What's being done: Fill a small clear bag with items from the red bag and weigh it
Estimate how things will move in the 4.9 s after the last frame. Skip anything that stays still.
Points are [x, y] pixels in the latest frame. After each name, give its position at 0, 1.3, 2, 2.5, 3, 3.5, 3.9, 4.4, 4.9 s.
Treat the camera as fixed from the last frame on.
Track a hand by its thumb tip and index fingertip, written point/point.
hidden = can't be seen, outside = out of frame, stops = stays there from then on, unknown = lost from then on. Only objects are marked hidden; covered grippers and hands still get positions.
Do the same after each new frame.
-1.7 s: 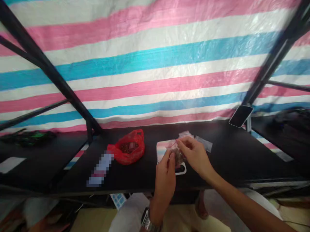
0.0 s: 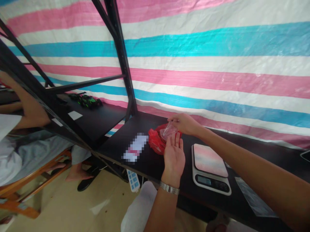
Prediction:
small clear zip bag: [169, 131] [257, 176] [161, 155] [158, 155] [155, 154] [153, 151] [162, 148] [166, 147] [174, 149]
small clear scoop cup: [178, 138] [178, 138] hidden hidden hidden hidden [169, 133] [174, 130] [177, 144]
left hand: [168, 137]/[173, 131] [205, 178]/[199, 157] [164, 148]/[162, 148] [161, 151]/[158, 152] [158, 151]/[155, 151] [155, 150]/[150, 149] [161, 148]/[159, 141] [171, 147]/[164, 136] [177, 151]/[171, 139]
right hand: [173, 123]/[167, 122] [270, 167]/[257, 170] [167, 138]/[165, 138] [165, 140]/[163, 139] [168, 144]/[161, 142] [165, 142]/[160, 142] [171, 137]/[166, 134] [176, 134]/[171, 131] [183, 145]/[175, 142]

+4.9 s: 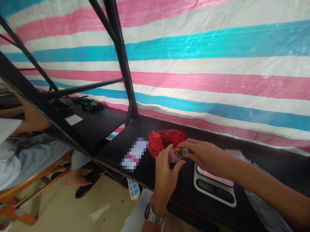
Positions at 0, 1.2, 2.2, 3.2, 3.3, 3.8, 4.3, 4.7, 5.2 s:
small clear zip bag: [175, 157] [173, 158] [161, 158] [156, 159] [156, 159] [176, 156] [194, 164] [189, 159] [159, 161]
small clear scoop cup: [179, 151] hidden [168, 138] [165, 142] [166, 142] [186, 147] [198, 156] [191, 152] hidden
left hand: [179, 159]/[172, 146] [171, 155]/[171, 148] [165, 156]/[149, 144] [158, 158]/[147, 147] [159, 159]/[148, 147] [177, 158]/[166, 143] [198, 164]/[190, 146] [190, 159]/[179, 142] [160, 159]/[147, 147]

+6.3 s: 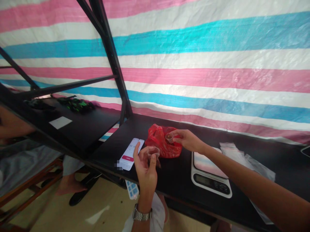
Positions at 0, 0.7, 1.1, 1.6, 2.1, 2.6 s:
small clear zip bag: [154, 157] [173, 153] [167, 157] [201, 170] [237, 168] [233, 163]
small clear scoop cup: [169, 137] [175, 146] [170, 135] [170, 138] stops
left hand: [154, 152]/[139, 141] [174, 152]/[162, 138] [168, 154]/[157, 141] [199, 162]/[181, 143] [239, 168]/[218, 144] [226, 152]/[217, 143]
right hand: [172, 139]/[167, 138] [179, 147]/[173, 147] [178, 136]/[168, 134] [215, 166]/[208, 165] [248, 162]/[235, 158] [243, 152]/[236, 152]

